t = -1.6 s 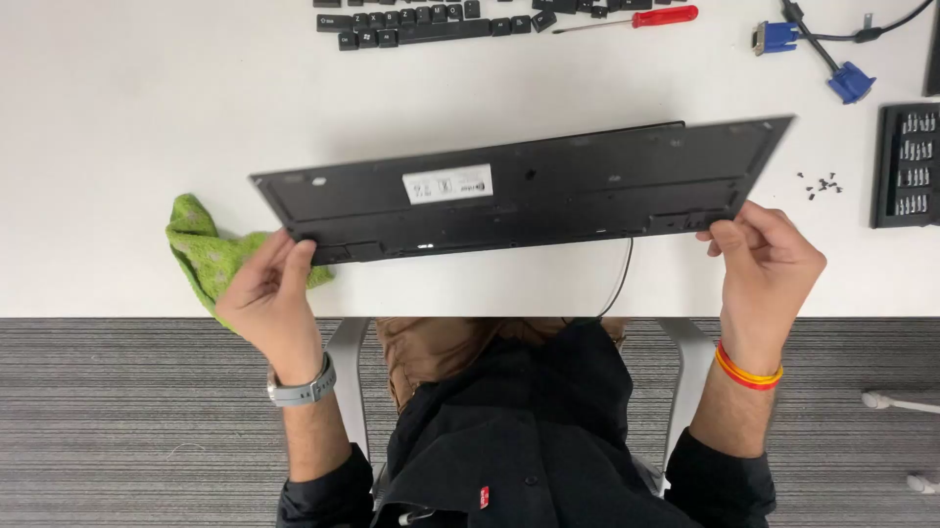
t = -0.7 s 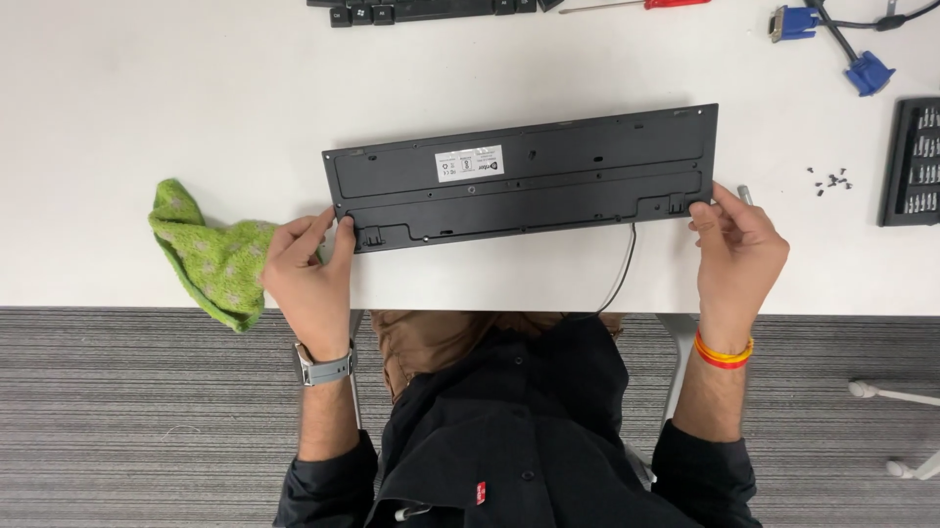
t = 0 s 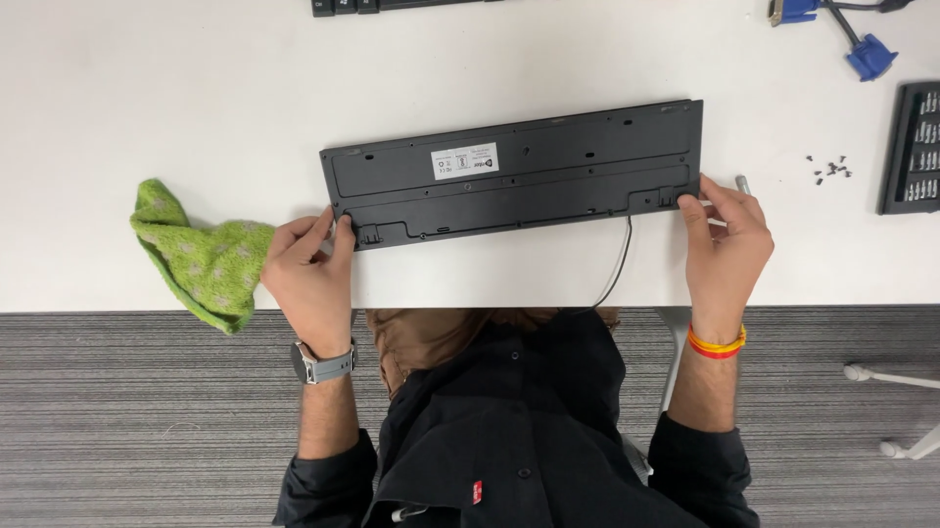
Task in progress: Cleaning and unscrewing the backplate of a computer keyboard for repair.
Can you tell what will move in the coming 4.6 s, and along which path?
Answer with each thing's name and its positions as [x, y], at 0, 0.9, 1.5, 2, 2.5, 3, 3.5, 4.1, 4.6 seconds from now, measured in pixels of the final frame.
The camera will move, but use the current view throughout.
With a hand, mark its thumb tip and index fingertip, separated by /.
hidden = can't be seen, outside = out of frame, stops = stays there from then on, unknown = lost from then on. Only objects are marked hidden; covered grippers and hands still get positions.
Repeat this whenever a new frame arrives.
black keyboard backplate: [515, 175] [513, 173] [513, 173] [513, 172] [519, 174] [523, 178] [532, 185] [532, 184] [524, 188]
left hand: [346, 222]/[328, 206] [348, 221]/[332, 202] [345, 217]/[329, 204] [348, 221]/[332, 204] [355, 225]/[335, 201] [356, 233]/[336, 207] [365, 241]/[343, 212] [364, 239]/[342, 210] [361, 240]/[330, 183]
right hand: [683, 197]/[700, 173] [681, 199]/[700, 174] [670, 204]/[695, 166] [669, 207]/[694, 174] [660, 213]/[699, 170] [666, 218]/[697, 185] [680, 218]/[709, 183] [688, 230]/[709, 199] [678, 233]/[705, 203]

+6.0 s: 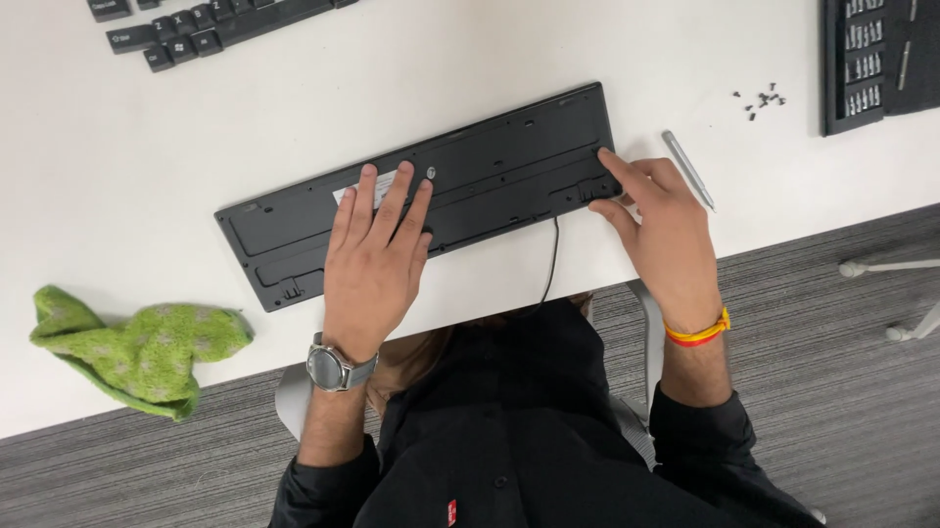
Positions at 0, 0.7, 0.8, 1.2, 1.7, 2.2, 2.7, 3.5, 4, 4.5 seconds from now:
black keyboard backplate: [426, 197] [423, 198] [423, 197] [424, 199] [422, 201] [419, 201] [416, 203] [414, 201] [408, 203] [403, 204]
silver precision screwdriver: [687, 169] [687, 169] [687, 169] [687, 169] [687, 169] [697, 147] [682, 142] [776, 132] [793, 138] [634, 196]
small black screw: hidden hidden hidden hidden hidden hidden hidden [736, 96] [734, 102] [567, 194]
left hand: [428, 237]/[426, 186] [456, 257]/[427, 189] [458, 256]/[425, 186] [461, 257]/[426, 193] [463, 254]/[423, 192] [462, 251]/[422, 189] [459, 254]/[422, 192] [458, 251]/[418, 189] [454, 250]/[414, 189] [451, 256]/[411, 189]
right hand: [590, 207]/[602, 155] [595, 204]/[609, 143] [595, 205]/[610, 144] [597, 205]/[612, 145] [736, 162]/[754, 142] [689, 174]/[699, 159] [678, 150]/[692, 135] [769, 122]/[772, 122] [798, 134]/[790, 133] [656, 188]/[640, 190]

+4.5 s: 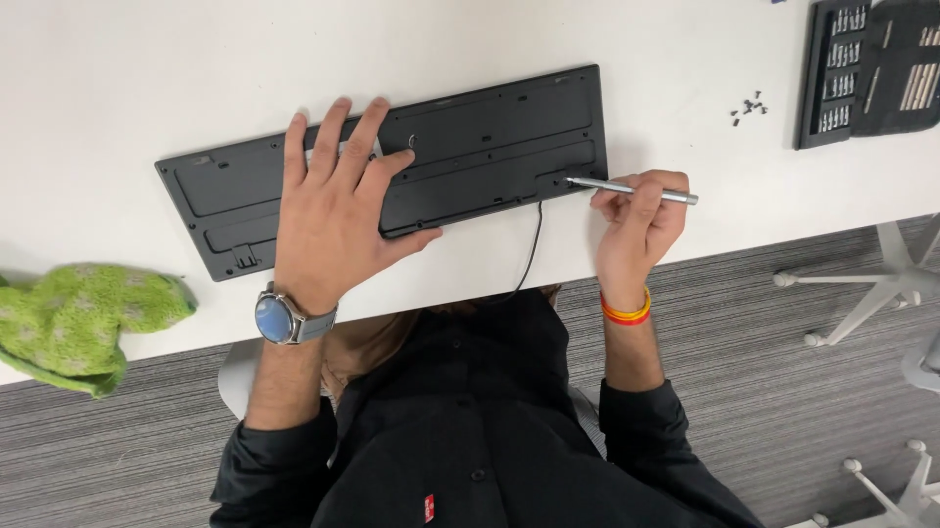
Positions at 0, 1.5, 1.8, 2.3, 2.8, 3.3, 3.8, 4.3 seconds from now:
silver precision screwdriver: [634, 189] [577, 212] [576, 212] [569, 222] [570, 223] [564, 225] [570, 220] [579, 220]
small black screw: [562, 180] [521, 202] stops
left hand: [437, 234]/[401, 157] [435, 236]/[402, 162] [436, 235]/[401, 162] [435, 235]/[401, 163] [435, 234]/[400, 162] [435, 234]/[402, 160] [434, 235]/[401, 155] [493, 222]/[510, 197]
right hand: [653, 183]/[635, 184] [594, 210]/[587, 203] [594, 210]/[588, 204] [582, 215]/[582, 210] [581, 218]/[585, 209] [568, 225]/[574, 213] stops

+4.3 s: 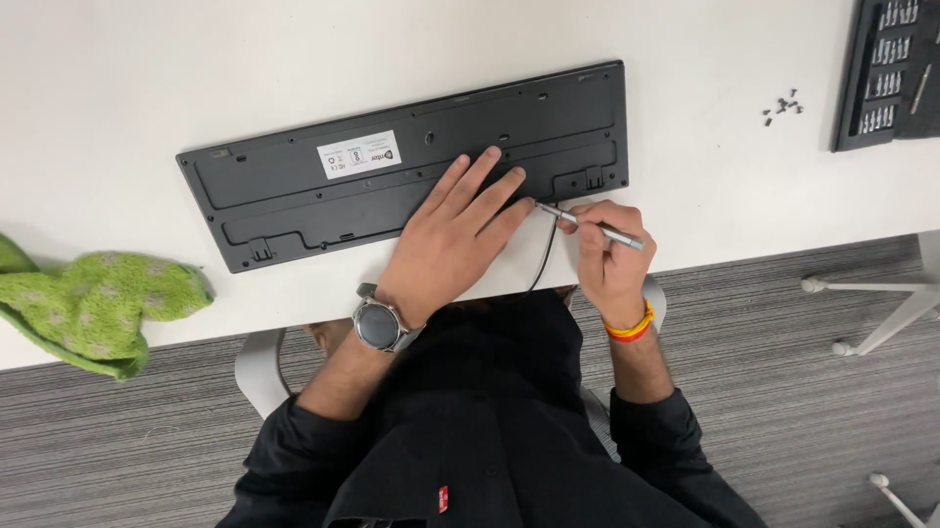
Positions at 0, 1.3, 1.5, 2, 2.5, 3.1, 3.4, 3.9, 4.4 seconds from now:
silver precision screwdriver: [592, 226] [596, 228] [595, 226] [590, 228] [578, 210] [555, 204] [558, 200] [563, 188] [562, 183]
left hand: [508, 226]/[525, 202] [510, 209]/[528, 173] [520, 210]/[526, 176] [500, 224]/[471, 88] [497, 229]/[465, 87] [559, 238]/[551, 188] [567, 221]/[561, 195] [554, 229]/[560, 145] [539, 207]/[526, 101]
right hand: [584, 224]/[589, 213] [587, 229]/[592, 216] [587, 229]/[592, 214] [580, 228]/[588, 213] [541, 214]/[567, 197] [537, 190]/[570, 199] [536, 198]/[566, 195] [547, 203]/[552, 185] [545, 198]/[574, 150]

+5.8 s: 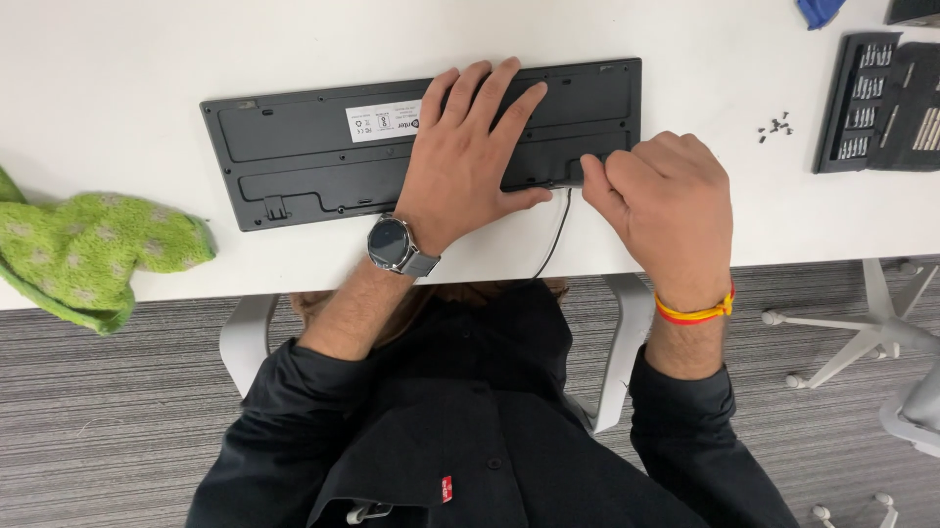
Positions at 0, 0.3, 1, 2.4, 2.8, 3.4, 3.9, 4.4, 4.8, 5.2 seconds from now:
left hand: [544, 199]/[537, 84] [543, 201]/[535, 85] [550, 210]/[539, 86] [556, 194]/[562, 180] [568, 196]/[574, 168] [562, 188]/[566, 168] [555, 179]/[563, 164] [554, 178]/[563, 160] [574, 194]/[574, 164] [543, 182]/[556, 170]
right hand: [583, 164]/[625, 192] [580, 169]/[580, 149] [534, 187]/[562, 179] [567, 197]/[592, 170] [559, 193]/[579, 168] [566, 188]/[579, 164] [562, 192]/[563, 160] [557, 185]/[583, 158] [562, 179]/[586, 158] [554, 192]/[561, 163]

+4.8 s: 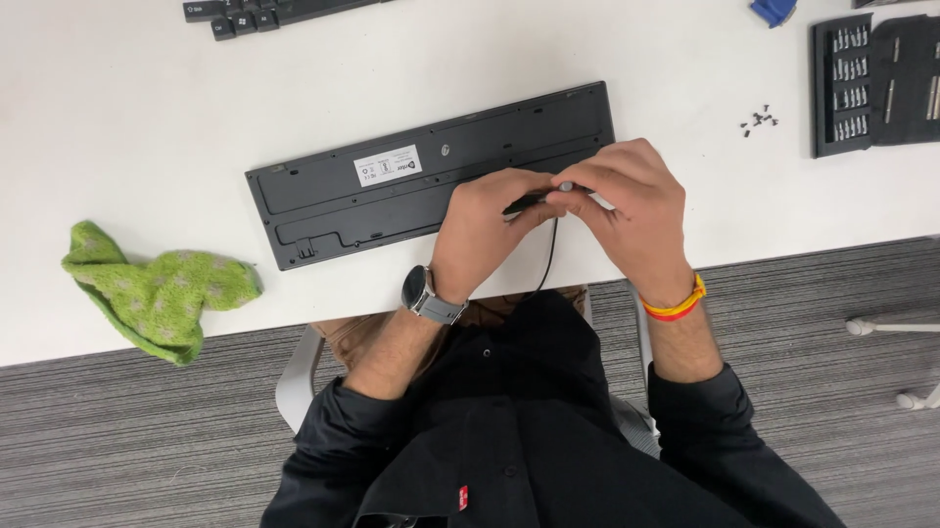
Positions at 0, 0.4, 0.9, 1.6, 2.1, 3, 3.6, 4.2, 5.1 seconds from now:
black keyboard backplate: [435, 175] [435, 175] [435, 175] [452, 180] [458, 177] [457, 152] [438, 138] [424, 126] [421, 138]
silver precision screwdriver: [562, 188] [557, 196] [541, 207] [854, 195] [827, 159] [768, 75] [688, 13] [667, 26] [664, 23]
small black screw: hidden hidden hidden hidden [800, 109] [685, 61] [619, 72] [601, 82] [600, 84]
left hand: [560, 210]/[555, 182] [537, 203]/[546, 191] [515, 204]/[512, 158] [501, 222]/[472, 134] [508, 222]/[474, 134] [589, 75]/[594, 49] [598, 77]/[598, 55] [583, 85]/[578, 69] [576, 79]/[574, 69]
right hand: [546, 197]/[562, 176] [543, 210]/[543, 184] [525, 211]/[543, 193] [851, 155]/[858, 166] [822, 139]/[825, 147] [773, 46]/[757, 65] outside/[678, 25] outside/[657, 48] outside/[653, 43]

